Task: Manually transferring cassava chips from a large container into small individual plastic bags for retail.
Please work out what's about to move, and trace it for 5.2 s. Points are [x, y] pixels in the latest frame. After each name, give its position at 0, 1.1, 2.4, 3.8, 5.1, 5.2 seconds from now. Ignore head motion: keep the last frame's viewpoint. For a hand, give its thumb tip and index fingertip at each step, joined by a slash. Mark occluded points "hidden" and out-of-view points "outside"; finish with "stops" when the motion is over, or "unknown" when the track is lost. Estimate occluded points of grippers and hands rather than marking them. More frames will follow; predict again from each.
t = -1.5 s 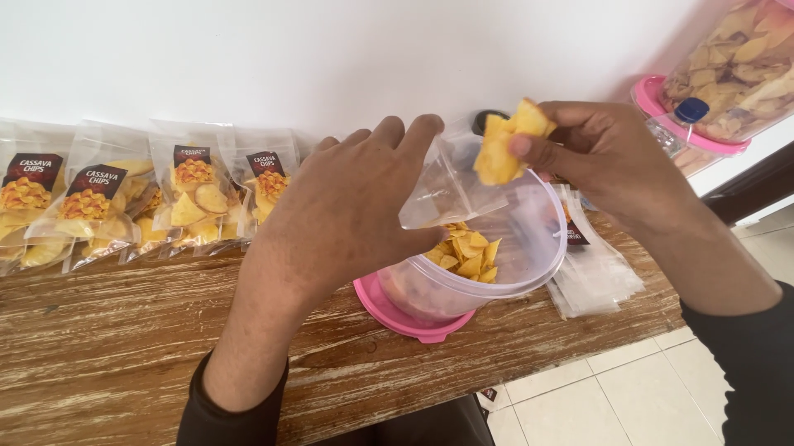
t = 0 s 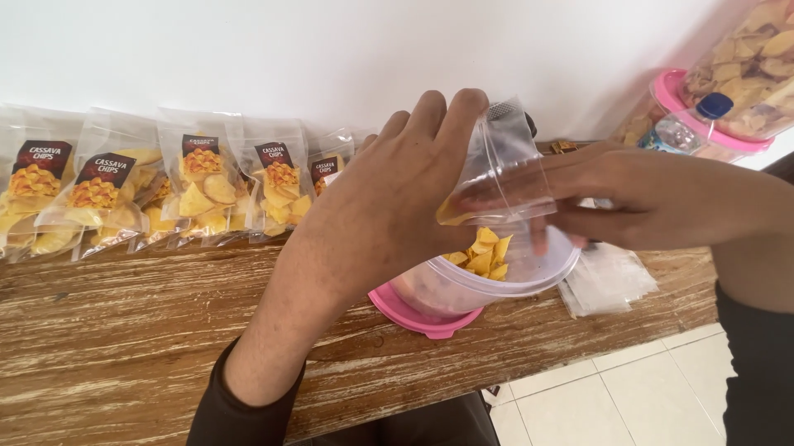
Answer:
clear cassava chips bag: [478, 173] [438, 183] [462, 176] [482, 184] [449, 187] [451, 188]
handful of yellow chips: hidden hidden [500, 151] [467, 202] hidden hidden
left hand: [458, 239]/[477, 137] [434, 239]/[422, 123] [460, 227]/[458, 114] [469, 249]/[482, 145] [455, 243]/[446, 131] [449, 242]/[446, 133]
right hand: [546, 215]/[460, 212] [483, 271]/[471, 269] [522, 146]/[510, 110] [559, 216]/[489, 209] [481, 260]/[461, 223] [481, 260]/[464, 230]

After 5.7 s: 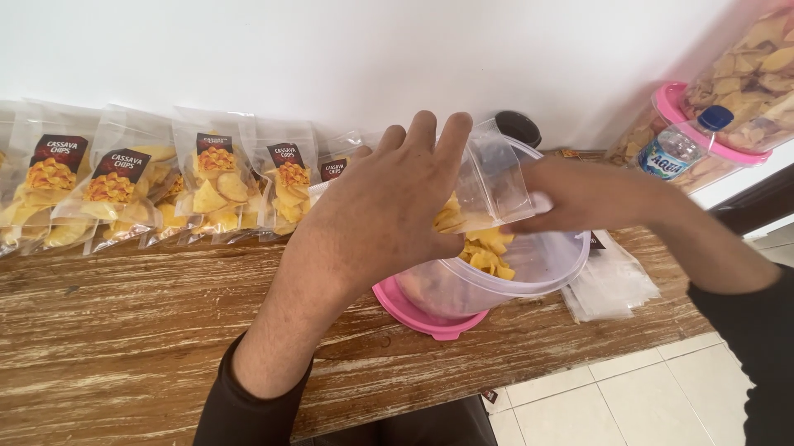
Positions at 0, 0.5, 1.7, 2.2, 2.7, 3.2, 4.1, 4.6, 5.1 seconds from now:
clear cassava chips bag: [469, 192] [472, 192] [477, 182] [490, 185] [489, 191] [473, 176] [390, 348] [415, 373] [413, 379]
handful of yellow chips: [494, 235] [553, 150] [499, 179] [505, 182] [502, 194] [476, 177] hidden hidden hidden
left hand: [453, 243]/[463, 136] [467, 243]/[473, 123] [480, 237]/[477, 121] [482, 230]/[489, 122] [477, 228]/[484, 136] [487, 227]/[458, 98] [403, 369]/[368, 305] [428, 393]/[408, 344] [431, 392]/[415, 351]
right hand: [500, 235]/[495, 223] [577, 151]/[549, 134] [563, 153]/[518, 143] [532, 173]/[540, 187] [531, 189]/[511, 175] [606, 101]/[601, 87] [449, 358]/[434, 344] [452, 387]/[457, 295] [452, 390]/[452, 358]

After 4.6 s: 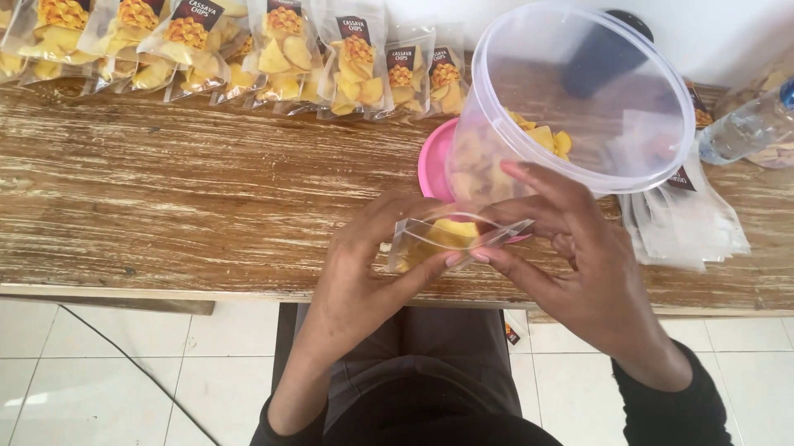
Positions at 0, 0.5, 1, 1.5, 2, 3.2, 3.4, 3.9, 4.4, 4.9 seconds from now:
clear cassava chips bag: [447, 238] [444, 242] [448, 252] [441, 257] [441, 268] [449, 295] [452, 283] [462, 306] [453, 305] [391, 307]
left hand: [456, 260]/[446, 206] [459, 259]/[452, 214] [468, 266]/[460, 223] [442, 244]/[442, 228] [451, 256]/[444, 241] [461, 274]/[461, 265] [464, 267]/[465, 251] [463, 279]/[458, 266] [440, 265]/[437, 261] [334, 226]/[355, 247]
right hand: [482, 260]/[510, 165] [482, 261]/[489, 227] [497, 263]/[494, 244] [498, 244]/[489, 214] [489, 257]/[492, 243] [472, 273]/[479, 265] [483, 264]/[487, 254] [472, 276]/[473, 267] [454, 273]/[454, 257] [465, 322]/[387, 236]

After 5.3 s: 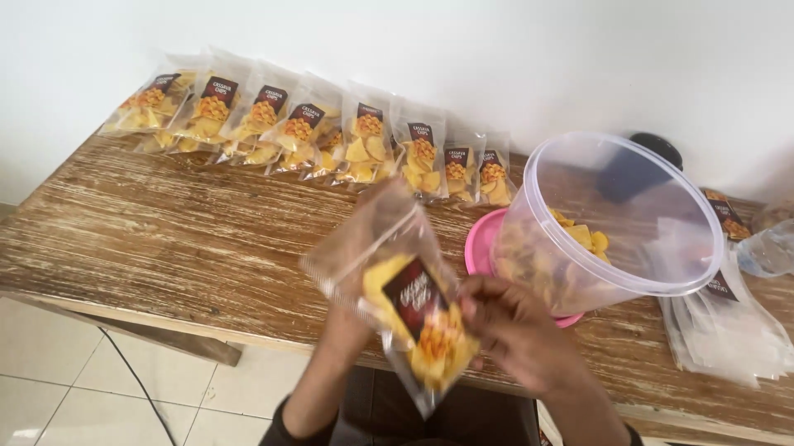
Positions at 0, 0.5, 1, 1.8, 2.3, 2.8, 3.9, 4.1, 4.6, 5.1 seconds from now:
clear cassava chips bag: [403, 297] [471, 110] [456, 142] [459, 161] stops
clear cassava chips bag: hidden hidden hidden hidden [754, 300] [757, 318] [619, 359] [592, 408] [572, 410] [552, 401]
left hand: [382, 275]/[398, 251] [417, 199]/[426, 151] [404, 187]/[411, 145] [454, 172]/[468, 143] [735, 359]/[759, 353] [742, 383]/[758, 354] [574, 378]/[584, 369] [532, 423]/[552, 388] outside/[631, 380] outside/[575, 358]
right hand: [467, 313]/[460, 315] [491, 118]/[495, 120] [470, 161]/[476, 146] [470, 178]/[484, 143] [733, 361]/[773, 318] outside/[793, 352] [605, 396]/[619, 401] outside/[551, 421] [581, 428]/[575, 403] [564, 430]/[532, 430]

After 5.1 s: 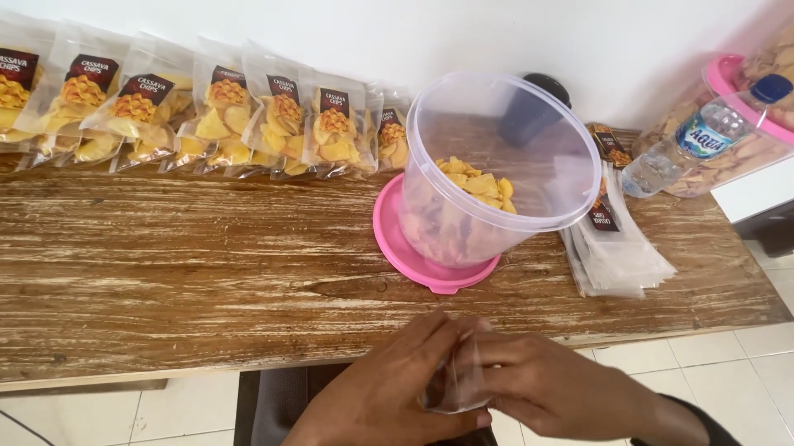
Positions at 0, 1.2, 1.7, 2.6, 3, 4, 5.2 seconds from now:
clear cassava chips bag: [457, 374] [477, 331] [457, 327] [452, 85] [447, 86] [450, 98] [462, 106]
handful of yellow chips: hidden hidden hidden hidden hidden [515, 163] [521, 79]
left hand: [483, 422]/[481, 320] [420, 361]/[421, 334] [343, 292]/[403, 260] [496, 137]/[479, 38] [458, 141]/[466, 57] [473, 163]/[461, 59] [493, 157]/[466, 66]
right hand: [470, 403]/[442, 407] [529, 355]/[491, 327] [536, 344]/[494, 299] [536, 116]/[517, 110] [494, 231]/[445, 207] [525, 176]/[508, 171] [547, 79]/[526, 55]

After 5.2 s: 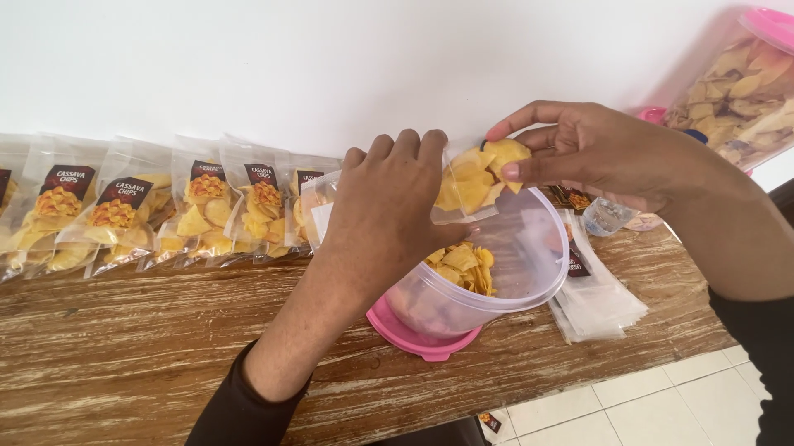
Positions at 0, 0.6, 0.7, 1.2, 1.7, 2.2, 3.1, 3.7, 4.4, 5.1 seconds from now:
clear cassava chips bag: [437, 192] [440, 192] [436, 186] [418, 200] [409, 201] [415, 200] [441, 202] [449, 203] [458, 205] [459, 195]
handful of yellow chips: [486, 171] [470, 173] [442, 180] hidden hidden hidden hidden hidden hidden hidden
handful of yellow chips: hidden hidden hidden hidden hidden hidden [495, 177] [499, 181] [492, 186] [468, 190]
left hand: [471, 236]/[436, 160] [477, 230]/[438, 157] [475, 227]/[430, 161] [451, 237]/[415, 170] [448, 237]/[410, 178] [450, 240]/[414, 174] [476, 245]/[433, 174] [477, 244]/[437, 179] [490, 245]/[452, 165] [489, 243]/[457, 155]
right hand: [509, 174]/[487, 149] [485, 157]/[475, 125] [488, 152]/[479, 117] [477, 289]/[428, 254] [465, 276]/[428, 252] [464, 288]/[434, 267] [505, 187]/[484, 167] [511, 195]/[500, 148] [523, 188]/[511, 151] [546, 166]/[510, 153]

